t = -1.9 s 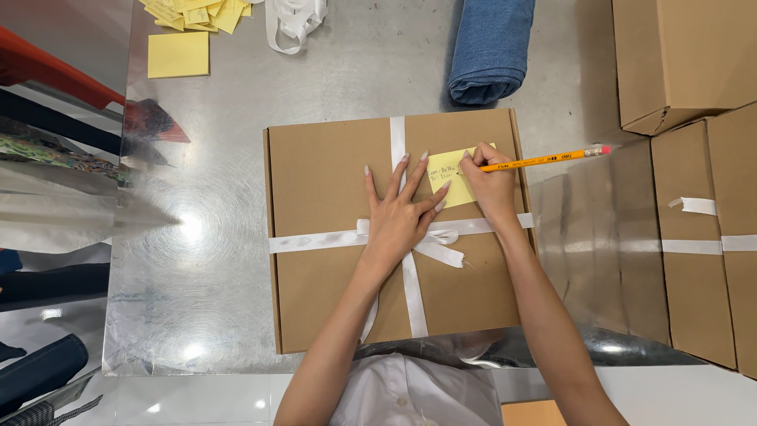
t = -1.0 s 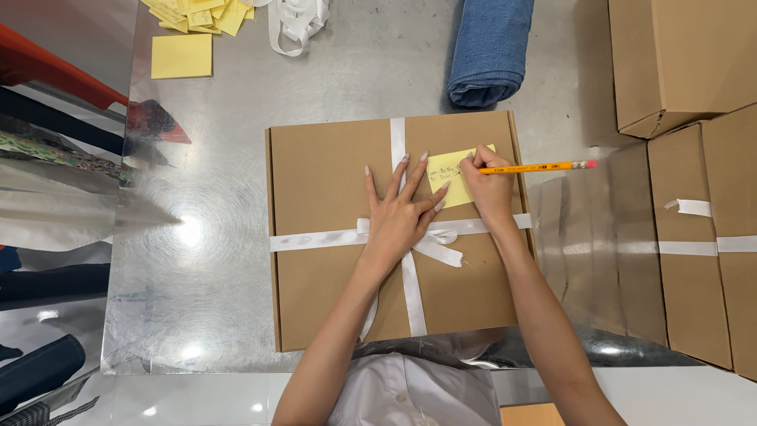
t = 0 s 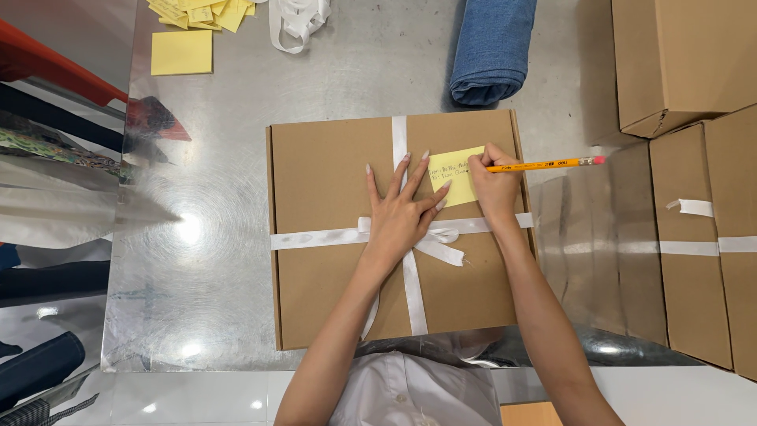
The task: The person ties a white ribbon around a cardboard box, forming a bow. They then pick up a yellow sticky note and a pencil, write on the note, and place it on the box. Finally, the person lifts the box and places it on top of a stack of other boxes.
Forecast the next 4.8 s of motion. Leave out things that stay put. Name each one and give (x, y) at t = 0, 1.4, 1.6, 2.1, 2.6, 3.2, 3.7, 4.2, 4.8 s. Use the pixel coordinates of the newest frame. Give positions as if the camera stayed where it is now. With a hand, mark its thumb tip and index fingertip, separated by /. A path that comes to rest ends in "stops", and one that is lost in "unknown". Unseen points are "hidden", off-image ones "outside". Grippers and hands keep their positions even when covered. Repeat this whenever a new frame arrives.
yellow sticky note with handwriting: (460, 176) (460, 176) (460, 176) (460, 176) (460, 176) (460, 176) (460, 176) (473, 188) (476, 161)
yellow pencil with pink eraser: (536, 166) (554, 163) (557, 163) (557, 165) (559, 163) (571, 186) (458, 181) (228, 139) (212, 131)
left hand: (442, 206)/(450, 191) (443, 206)/(451, 192) (443, 206)/(450, 192) (443, 207)/(451, 192) (443, 206)/(450, 193) (442, 202)/(448, 192) (453, 211)/(449, 204) (241, 141)/(251, 149) (239, 134)/(233, 151)
right hand: (478, 159)/(485, 173) (487, 155)/(495, 171) (491, 154)/(496, 169) (495, 156)/(499, 170) (496, 157)/(501, 171) (509, 135)/(515, 158) (459, 128)/(466, 120) (474, 186)/(479, 153) (489, 163)/(502, 151)

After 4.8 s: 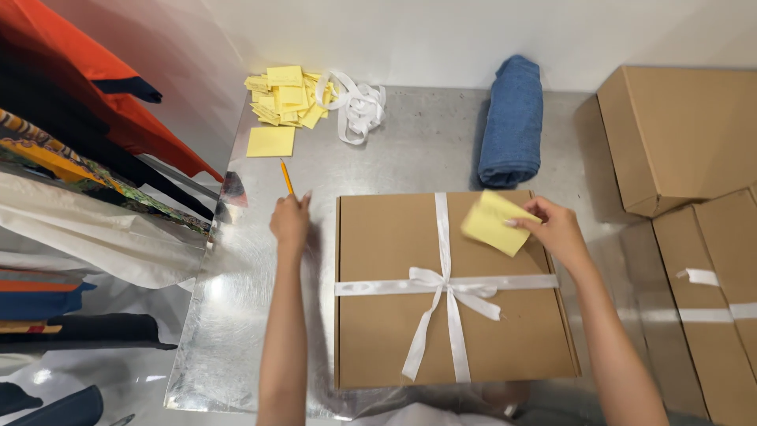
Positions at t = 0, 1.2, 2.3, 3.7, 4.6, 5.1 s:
cardboard box with white ribbon bow: (448, 284) (448, 284) (448, 284) (443, 283) (596, 227) hidden
yellow sticky note with handwriting: (499, 222) (515, 284) (510, 272) hidden hidden hidden
left hand: (308, 195)/(299, 208) (475, 277)/(469, 276) (480, 282)/(467, 266) (368, 265)/(342, 254) (395, 183)/(405, 169) outside/(748, 46)
right hand: (511, 223)/(521, 214) (519, 271)/(523, 252) (512, 260)/(520, 252) (543, 267)/(529, 275) outside/(752, 270) unknown

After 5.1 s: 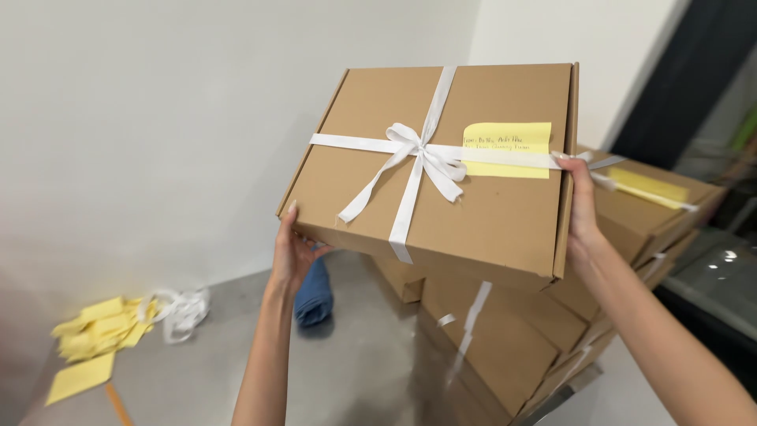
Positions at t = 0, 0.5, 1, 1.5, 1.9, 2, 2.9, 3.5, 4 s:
cardboard box with white ribbon bow: (432, 163) (561, 132) (590, 133) (600, 133) (584, 136) (583, 136) (582, 151) (622, 143) hidden
left hand: (291, 204)/(306, 206) (423, 132)/(419, 140) (466, 99)/(449, 111) (476, 86)/(457, 103) (468, 85)/(449, 100) (469, 85)/(449, 100) (458, 110)/(443, 131) (449, 177)/(453, 185) (160, 412)/(192, 419)
right hand: (553, 154)/(532, 160) (730, 115)/(679, 148) (745, 122)/(706, 173) outside/(708, 175) (733, 147)/(670, 190) (729, 150)/(669, 191) (689, 180)/(662, 210) (685, 227)/(689, 255) (411, 328)/(420, 354)

